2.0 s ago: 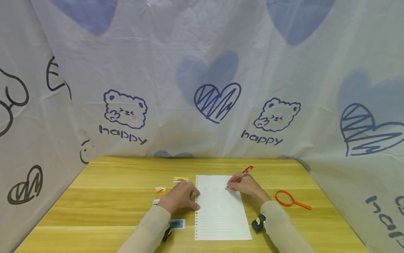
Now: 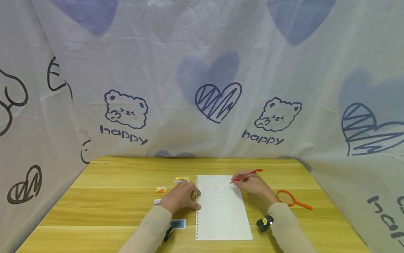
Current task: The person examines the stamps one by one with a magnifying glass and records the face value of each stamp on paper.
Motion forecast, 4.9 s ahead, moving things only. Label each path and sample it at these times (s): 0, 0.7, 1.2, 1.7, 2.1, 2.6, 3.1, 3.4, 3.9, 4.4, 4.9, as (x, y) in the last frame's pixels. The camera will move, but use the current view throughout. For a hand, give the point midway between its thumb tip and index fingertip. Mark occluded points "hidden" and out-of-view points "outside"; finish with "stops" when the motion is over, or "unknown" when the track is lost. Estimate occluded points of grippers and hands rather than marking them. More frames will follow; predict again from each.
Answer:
red pen: (246, 176) (256, 178) (258, 191) (261, 198) (261, 200) (259, 204) stops
right hand: (231, 179) (242, 177) (251, 180) (254, 184) (254, 186) (254, 187) (254, 188) (254, 188) (254, 188) (254, 184) (254, 183)

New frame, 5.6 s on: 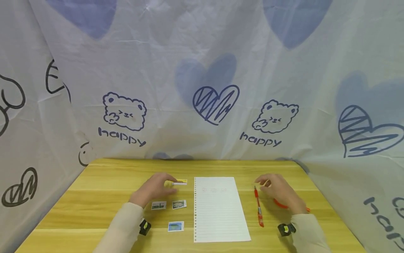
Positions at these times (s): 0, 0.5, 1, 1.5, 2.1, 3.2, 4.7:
orange magnifying glass: (287, 206) (287, 206) (287, 206) (287, 206) (287, 206) (287, 195) (248, 179)
left hand: (178, 184) (161, 186) (159, 187) stops
right hand: (254, 183) (264, 185) (270, 186) (272, 188) (284, 195) (290, 202) (256, 183)

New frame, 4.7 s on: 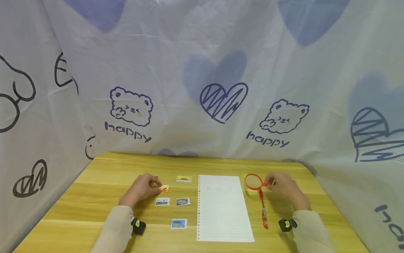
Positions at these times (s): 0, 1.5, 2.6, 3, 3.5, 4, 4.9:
orange magnifying glass: (262, 184) (191, 181) (177, 184) (176, 186) (176, 186) (176, 187) (182, 185)
right hand: (261, 184) (196, 178) (183, 182) (182, 183) (181, 184) (181, 184) (187, 183)

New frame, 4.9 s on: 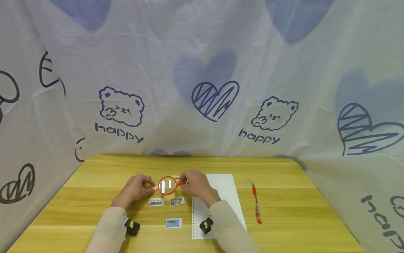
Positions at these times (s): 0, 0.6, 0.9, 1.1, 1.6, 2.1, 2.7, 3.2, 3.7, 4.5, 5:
orange magnifying glass: (175, 185) (213, 179) (235, 180) (247, 181) (271, 188) (280, 192) (285, 195) (286, 196) (286, 197) (288, 200) (288, 200)
right hand: (181, 182) (216, 177) (237, 179) (248, 181) (270, 189) (279, 191) (284, 194) (285, 195) (286, 195) (271, 182) (254, 185)

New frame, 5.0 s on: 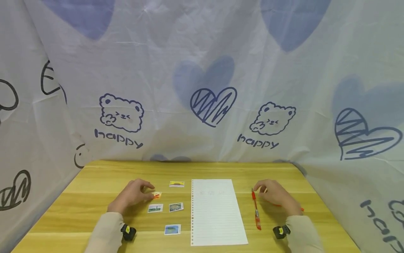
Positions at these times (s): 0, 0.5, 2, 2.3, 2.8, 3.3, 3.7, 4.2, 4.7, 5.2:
red pen: (256, 209) (255, 210) (240, 178) (235, 179) (227, 176) (225, 177) (220, 182) (219, 187) stops
left hand: (157, 190) (178, 191) (193, 201) stops
right hand: (253, 190) (249, 195) (232, 183) (225, 182) (218, 180) (214, 181) (209, 187) (206, 191) stops

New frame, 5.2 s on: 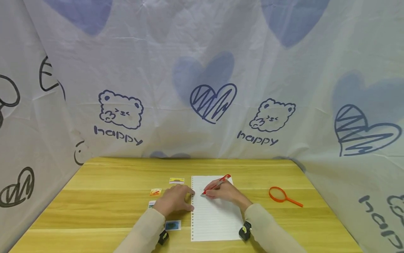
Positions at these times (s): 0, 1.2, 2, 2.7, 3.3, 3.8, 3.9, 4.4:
red pen: (216, 185) (217, 185) (221, 185) (230, 188) (241, 194) (249, 197) (250, 198) (249, 202)
right hand: (204, 189) (206, 190) (209, 187) (222, 183) (236, 182) (244, 184) (245, 185) (247, 187)

